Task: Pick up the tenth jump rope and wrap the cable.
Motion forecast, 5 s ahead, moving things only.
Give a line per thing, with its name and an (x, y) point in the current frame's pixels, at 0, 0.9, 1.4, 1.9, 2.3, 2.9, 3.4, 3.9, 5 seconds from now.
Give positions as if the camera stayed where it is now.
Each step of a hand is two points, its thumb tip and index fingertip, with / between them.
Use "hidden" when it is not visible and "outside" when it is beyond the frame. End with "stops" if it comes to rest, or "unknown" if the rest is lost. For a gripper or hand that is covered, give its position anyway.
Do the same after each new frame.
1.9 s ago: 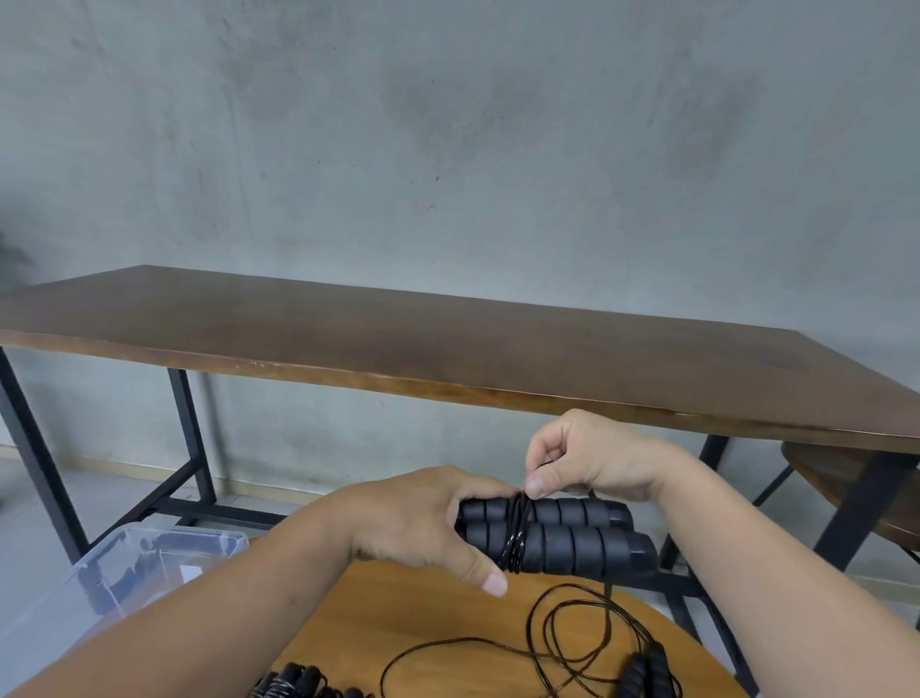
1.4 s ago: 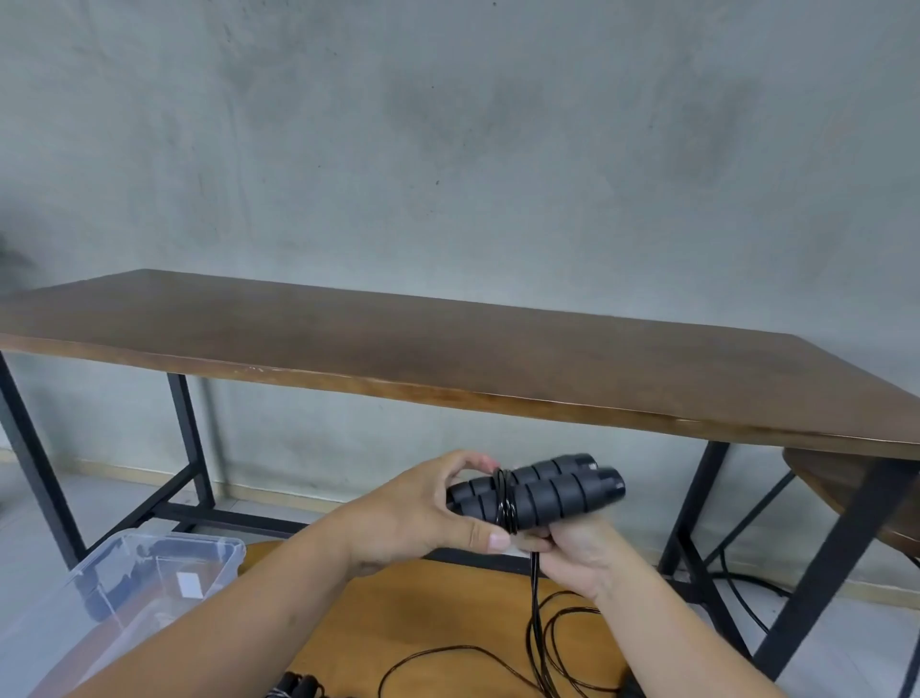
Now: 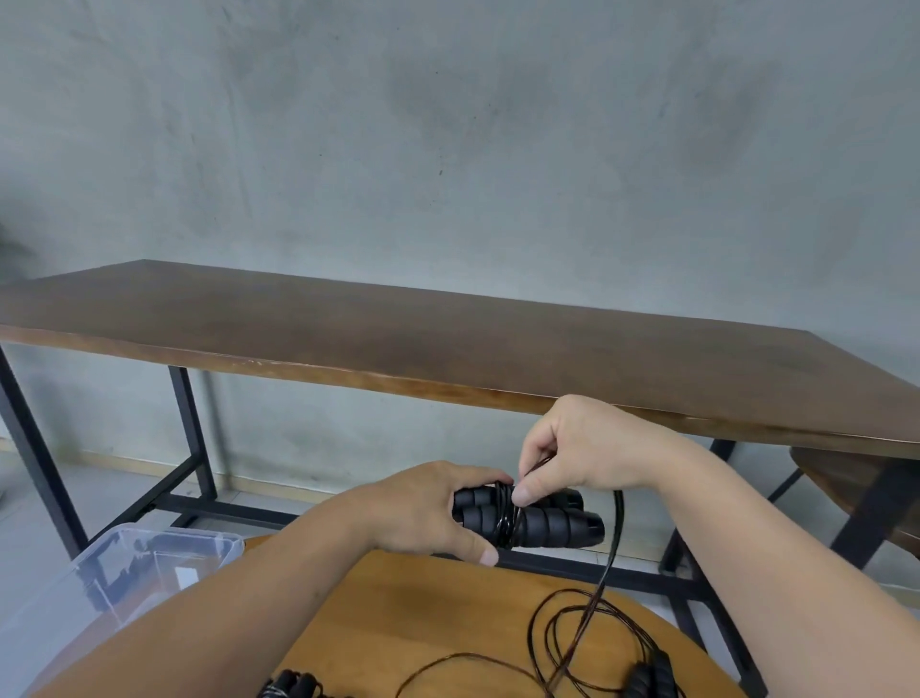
black jump rope with foam handles: (515, 518) (537, 517) (526, 459) (494, 450) (502, 475) (524, 506) (523, 510) (503, 455) (498, 512)
left hand: (502, 553)/(522, 486) (501, 541)/(519, 504) (510, 497)/(513, 469) (484, 478)/(483, 433) (482, 485)/(488, 448) (498, 533)/(530, 490) (488, 545)/(521, 516) (493, 501)/(495, 479) (476, 513)/(505, 471)
right hand: (504, 498)/(517, 491) (529, 465)/(539, 473) (537, 463)/(524, 460) (488, 504)/(498, 545) (505, 484)/(508, 498) (521, 483)/(523, 482) (528, 476)/(530, 487) (523, 467)/(505, 478) (513, 524)/(519, 543)

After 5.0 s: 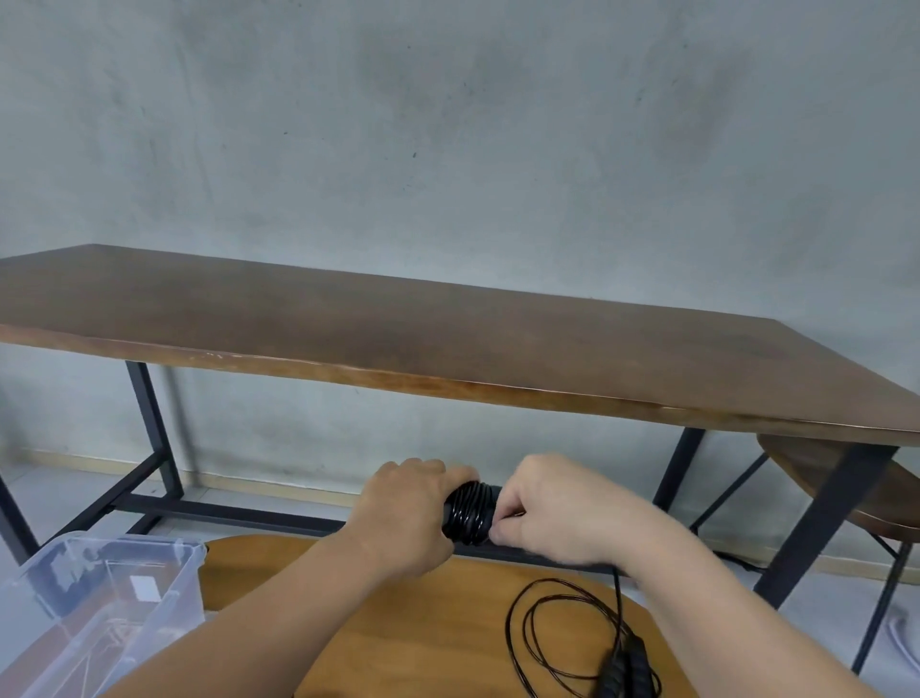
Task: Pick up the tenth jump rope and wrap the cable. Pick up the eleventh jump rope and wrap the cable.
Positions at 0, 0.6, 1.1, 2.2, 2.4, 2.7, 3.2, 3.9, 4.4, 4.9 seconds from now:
black jump rope with foam handles: (474, 514) (482, 524) (473, 479) (456, 497) (467, 514) (476, 523) (476, 535) (448, 464) (440, 471) (443, 500)
left hand: (451, 514)/(482, 469) (449, 541)/(501, 494) (446, 523)/(485, 462) (432, 499)/(451, 452) (440, 522)/(470, 470) (448, 540)/(486, 488) (440, 568)/(499, 524) (431, 509)/(456, 454) (415, 497)/(437, 444) (414, 505)/(448, 457)
right hand: (489, 527)/(496, 547) (499, 488)/(508, 489) (505, 469)/(500, 471) (477, 533)/(489, 547) (484, 521)/(492, 528) (491, 519)/(503, 513) (497, 508)/(512, 498) (482, 477)/(460, 486) (457, 508)/(460, 549) (487, 505)/(500, 529)

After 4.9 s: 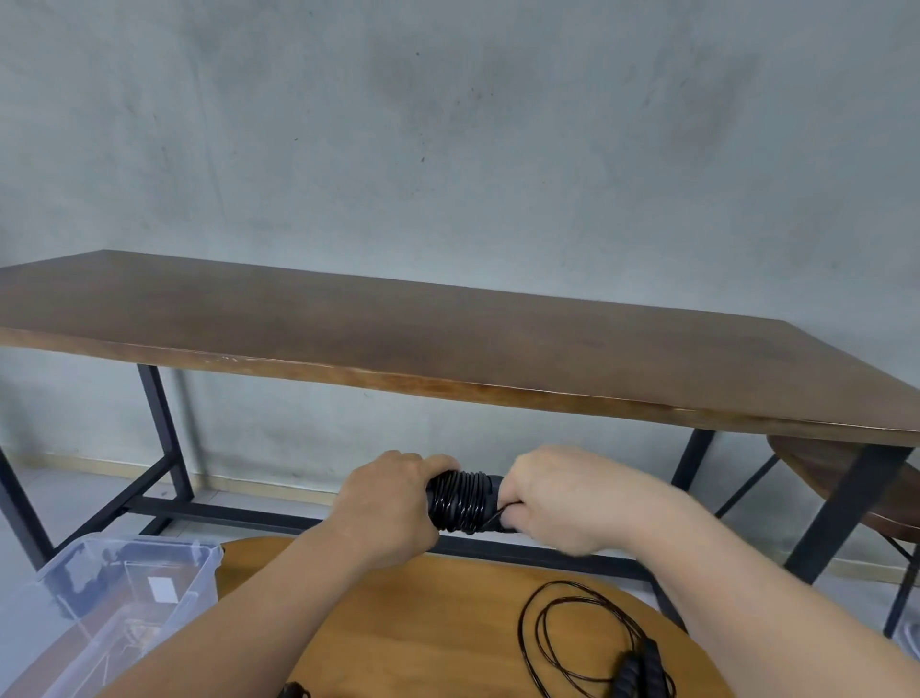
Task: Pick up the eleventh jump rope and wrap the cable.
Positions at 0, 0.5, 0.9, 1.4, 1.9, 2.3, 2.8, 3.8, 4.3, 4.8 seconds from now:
black jump rope with foam handles: (463, 501) (479, 529) (484, 480) (469, 475) (469, 490) (471, 508) (466, 530) (451, 542) (458, 542) (466, 534)
left hand: (434, 506)/(466, 458) (437, 559)/(498, 508) (452, 537)/(512, 485) (451, 536)/(473, 506) (470, 543)/(481, 482) (503, 552)/(460, 487) (502, 538)/(498, 526) (473, 502)/(481, 520) (475, 495)/(490, 516) (481, 492)/(493, 507)
right hand: (508, 506)/(520, 529) (510, 488)/(514, 494) (512, 454)/(529, 464) (507, 463)/(493, 471) (484, 450)/(475, 488) (480, 470)/(475, 510) (469, 493)/(465, 534) (483, 530)/(487, 526) (517, 479)/(510, 446) (529, 481)/(523, 489)

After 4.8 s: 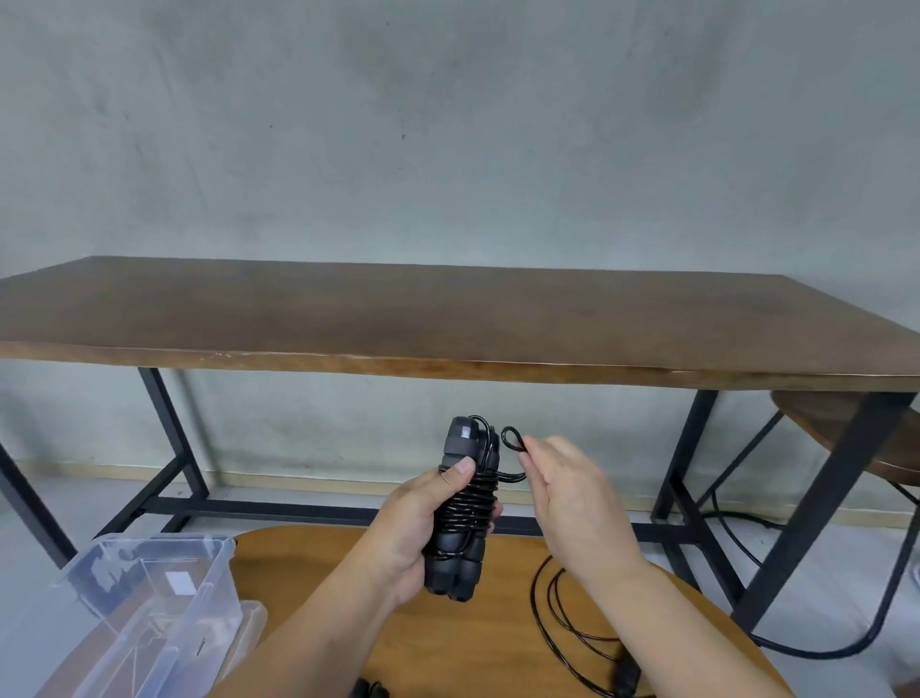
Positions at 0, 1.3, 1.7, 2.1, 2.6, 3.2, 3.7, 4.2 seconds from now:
black jump rope with foam handles: (463, 508) (469, 507) (480, 512) (473, 516) (466, 479) (468, 486) (438, 536) (330, 671)
left hand: (474, 466)/(489, 481) (509, 480)/(506, 465) (512, 488)/(514, 472) (502, 487)/(507, 481) (493, 484)/(487, 479) (510, 499)/(479, 467) (415, 514)/(421, 495) (298, 662)/(315, 635)
right hand: (522, 452)/(518, 461) (512, 448)/(501, 448) (527, 454)/(531, 432) (514, 462)/(503, 450) (485, 464)/(482, 473) (480, 476)/(504, 455) (460, 507)/(450, 511) (338, 648)/(335, 659)

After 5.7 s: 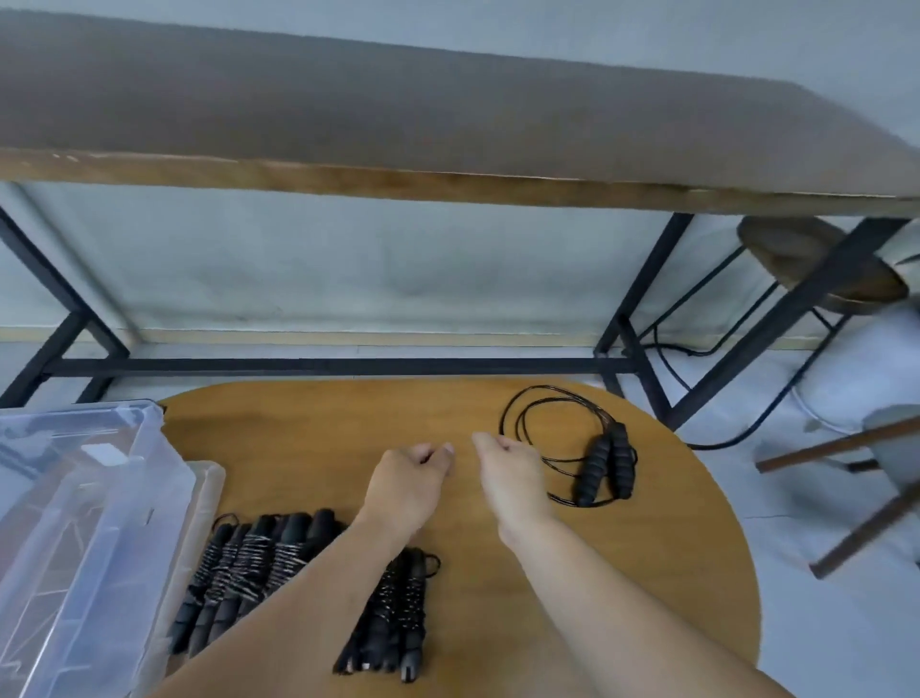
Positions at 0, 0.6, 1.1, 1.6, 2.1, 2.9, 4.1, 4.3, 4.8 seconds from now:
black jump rope with foam handles: (605, 463) (640, 439) (632, 444) (631, 431) (571, 484) (564, 468) (574, 295) (564, 297) (533, 258)
left hand: (447, 440)/(446, 478) (605, 458)/(585, 457) (600, 471)/(588, 470) (572, 428)/(584, 459) (503, 429)/(534, 455) (515, 459)/(461, 315) (519, 302)/(495, 347) (514, 299)/(501, 342) (509, 270)/(494, 299)
right hand: (480, 444)/(496, 467) (645, 434)/(642, 456) (622, 460)/(632, 473) (606, 458)/(596, 464) (522, 491)/(522, 496) (573, 299)/(555, 284) (523, 331)/(514, 377) (512, 328)/(506, 396) (485, 353)/(465, 412)

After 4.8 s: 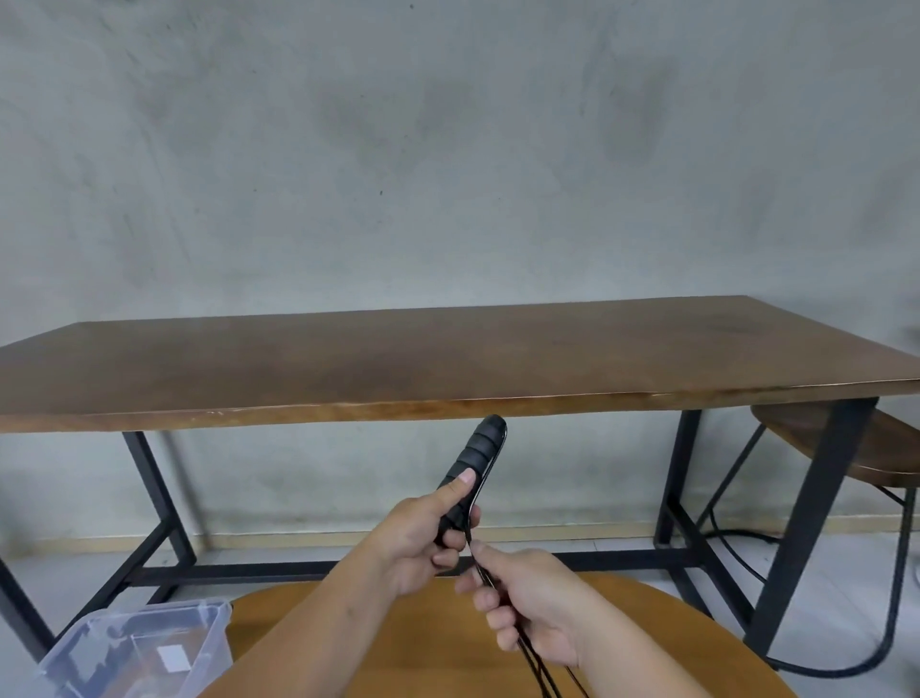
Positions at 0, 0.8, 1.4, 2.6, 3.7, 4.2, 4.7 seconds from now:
black jump rope with foam handles: (469, 478) (528, 560) (514, 503) (479, 574) (458, 494) (442, 513) (468, 578)
left hand: (479, 478)/(479, 497) (522, 603)/(513, 553) (520, 554)/(517, 540) (441, 602)/(444, 559) (416, 535)/(430, 512) (396, 536)/(405, 510) (415, 577)/(432, 566)
right hand: (470, 540)/(457, 590) (506, 522)/(510, 509) (477, 499)/(474, 510) (476, 571)/(488, 567) (464, 518)/(451, 532) (455, 552)/(469, 582) (462, 542)/(468, 540)

